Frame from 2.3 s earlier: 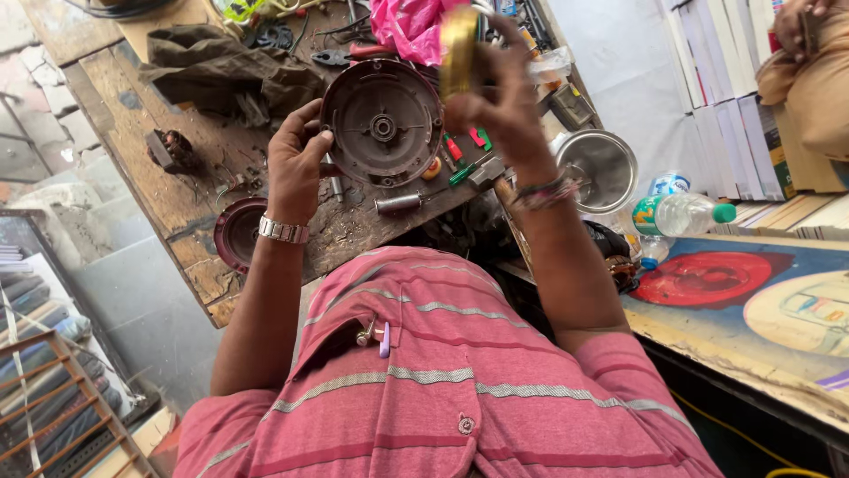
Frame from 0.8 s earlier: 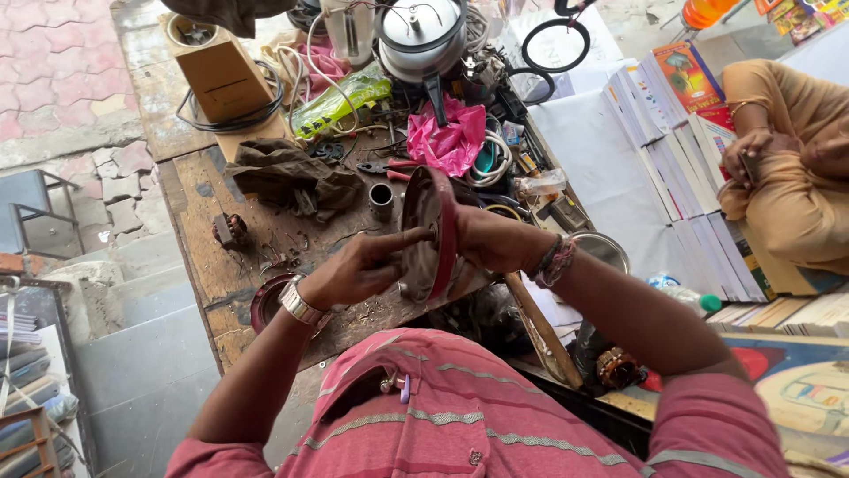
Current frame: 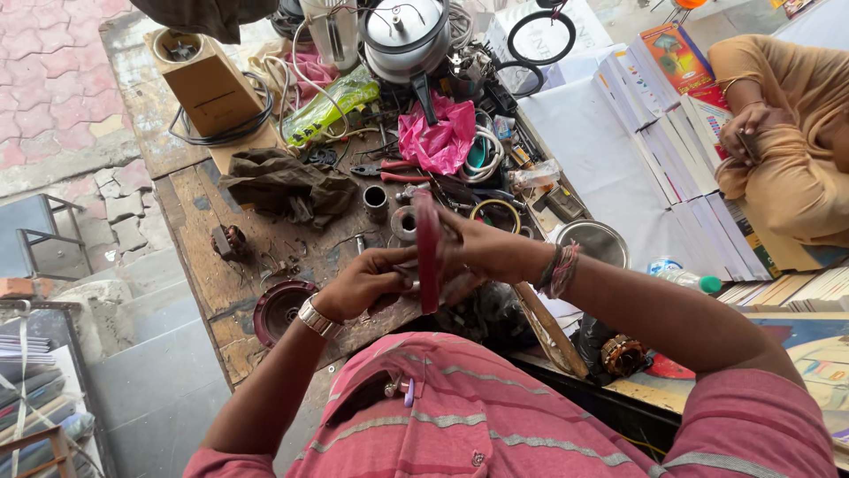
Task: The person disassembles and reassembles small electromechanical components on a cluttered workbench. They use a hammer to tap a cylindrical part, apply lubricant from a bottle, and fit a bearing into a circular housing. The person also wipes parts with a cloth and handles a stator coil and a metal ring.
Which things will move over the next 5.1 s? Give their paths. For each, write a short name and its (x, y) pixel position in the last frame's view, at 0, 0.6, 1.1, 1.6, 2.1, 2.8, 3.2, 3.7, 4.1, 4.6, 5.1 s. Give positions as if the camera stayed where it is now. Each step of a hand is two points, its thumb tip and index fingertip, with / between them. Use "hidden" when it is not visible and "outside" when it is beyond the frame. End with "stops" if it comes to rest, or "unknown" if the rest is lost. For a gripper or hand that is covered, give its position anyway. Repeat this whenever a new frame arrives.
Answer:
dark brown round motor cover: (426, 250) (416, 221) (422, 216) (418, 217) (408, 218) stops
steel motor shaft: hidden hidden hidden hidden hidden hidden hidden (449, 190) (418, 201) (413, 205) (415, 208)
left hand: (404, 284)/(427, 257) (406, 266)/(412, 220) (397, 249)/(395, 230) (377, 257)/(370, 257) (350, 244)/(348, 243) (358, 268)/(368, 287) (360, 240)/(365, 234) (384, 232)/(370, 210) (385, 227)/(368, 203) stops
right hand: (433, 279)/(423, 184) (438, 244)/(424, 191) (468, 230)/(449, 239) (464, 237)/(458, 250) (487, 259)/(486, 262) (460, 251)/(466, 246) (468, 241)/(478, 235) (468, 191)/(465, 177) (428, 200)/(421, 180) (422, 204)/(409, 183) (406, 212)/(416, 191)

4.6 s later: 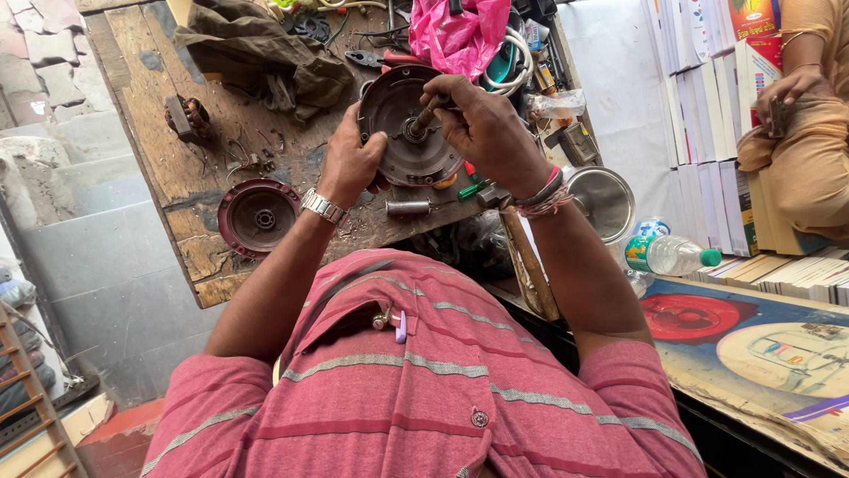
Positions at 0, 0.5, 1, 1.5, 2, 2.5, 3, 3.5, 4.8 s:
dark brown round motor cover: (414, 126) (412, 127) (413, 129) (415, 128) (417, 133) (416, 132) (416, 134) (417, 137) (441, 76)
steel motor shaft: (427, 116) (426, 119) (426, 118) (426, 117) (429, 120) (425, 127) (427, 121) (431, 122) (447, 111)
left hand: (381, 134)/(366, 97) (379, 133)/(367, 98) (380, 135)/(369, 100) (380, 135)/(369, 99) (381, 138)/(370, 105) (383, 138)/(371, 105) (381, 139)/(371, 106) (383, 140)/(376, 110) (389, 92)/(384, 77)
right hand: (437, 116)/(428, 86) (415, 123)/(431, 98) (415, 122)/(424, 97) (416, 121)/(419, 83) (419, 121)/(427, 99) (419, 125)/(421, 102) (421, 129)/(425, 96) (415, 133)/(436, 99) (435, 140)/(428, 154)

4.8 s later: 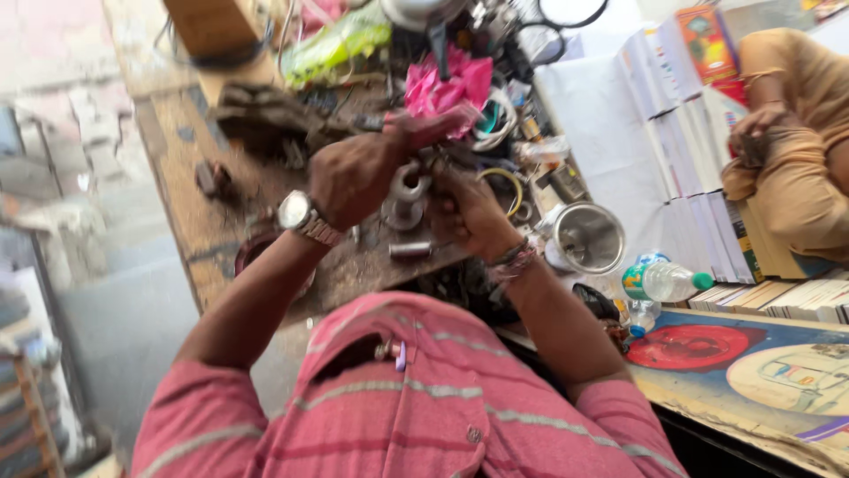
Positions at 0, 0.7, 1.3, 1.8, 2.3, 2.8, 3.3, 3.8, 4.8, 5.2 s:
dark brown round motor cover: (427, 130) (325, 189) (398, 176) (428, 158) (427, 157) (420, 155) (423, 159) (390, 158) (396, 173) (423, 169)
steel motor shaft: (435, 159) (457, 201) hidden hidden hidden hidden hidden hidden hidden (493, 134)
oil squeeze bottle with red cap: (445, 222) (445, 222) (489, 173) (479, 155) (466, 148) (475, 154) (474, 152) (498, 207) (441, 224) (441, 224)
left hand: (384, 147)/(379, 135) (298, 203)/(286, 181) (368, 190)/(359, 169) (401, 166)/(392, 140) (401, 165)/(390, 137) (394, 163)/(380, 133) (395, 167)/(384, 137) (360, 169)/(355, 150) (368, 182)/(357, 157) (394, 174)/(388, 148)
right hand: (426, 185)/(421, 197) (460, 211)/(459, 190) (473, 186)/(492, 164) (462, 175)/(488, 136) (453, 168)/(477, 132) (460, 174)/(487, 139) (460, 169)/(487, 136) (499, 212)/(514, 212) (439, 194)/(454, 182) (502, 144)/(506, 130)

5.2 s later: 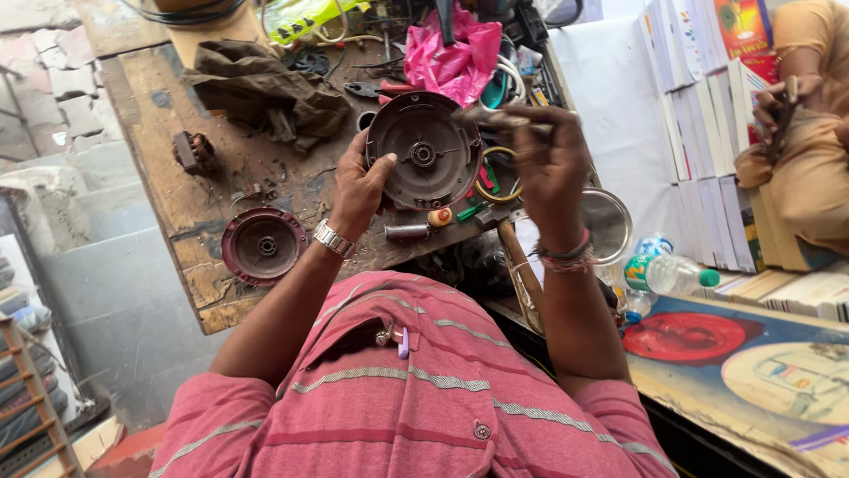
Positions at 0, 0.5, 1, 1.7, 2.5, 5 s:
dark brown round motor cover: (422, 151) (416, 160) (416, 162) (416, 157) (410, 155) (413, 169)
steel motor shaft: (501, 122) (430, 154) (429, 154) (429, 148) (420, 147) (419, 156)
right hand: (510, 133)/(516, 117) (433, 156)/(424, 122) (418, 160)/(430, 129) (419, 154)/(426, 119) (419, 151)/(420, 111) unknown

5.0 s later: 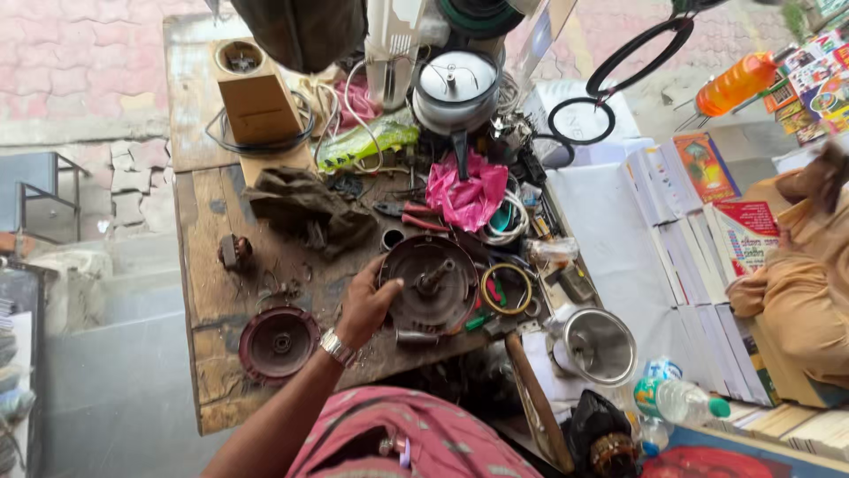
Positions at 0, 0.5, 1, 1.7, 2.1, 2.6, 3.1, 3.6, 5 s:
steel motor shaft: (438, 275) (438, 275) (438, 275) (443, 268) (449, 267) (439, 264) (437, 264) (439, 269) (492, 274)

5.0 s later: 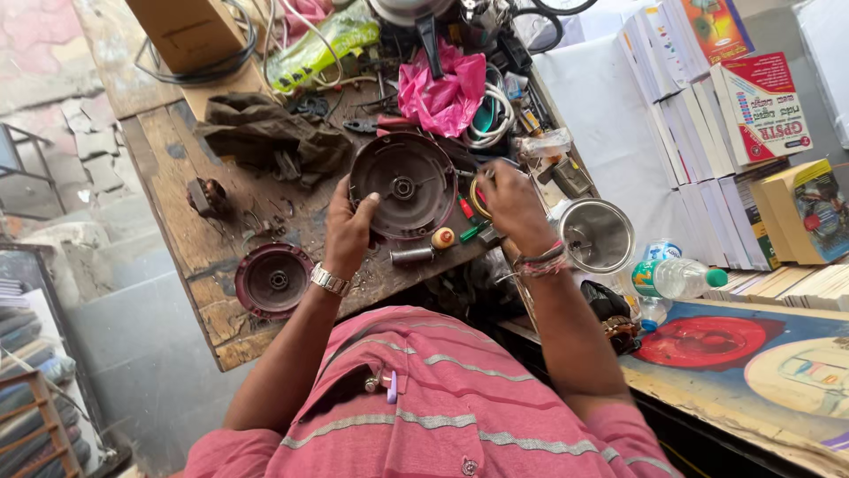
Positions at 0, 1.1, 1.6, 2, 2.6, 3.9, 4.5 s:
dark brown round motor cover: (402, 186) (348, 203) stops
maroon round motor cover: (276, 280) (276, 280) (279, 278) (302, 205) (407, 187) (407, 188) (399, 167)
left hand: (373, 196)/(364, 173) (332, 239)/(308, 229) (269, 287)/(257, 295) (280, 232)/(272, 228) (375, 195)/(372, 176) (379, 227)/(411, 197) (377, 210)/(407, 167)
right hand: (476, 175)/(482, 167) (461, 215)/(461, 199) (431, 285)/(426, 271) (437, 292)/(432, 277) (451, 256)/(449, 239) (436, 195)/(444, 233) (463, 208)/(442, 246)

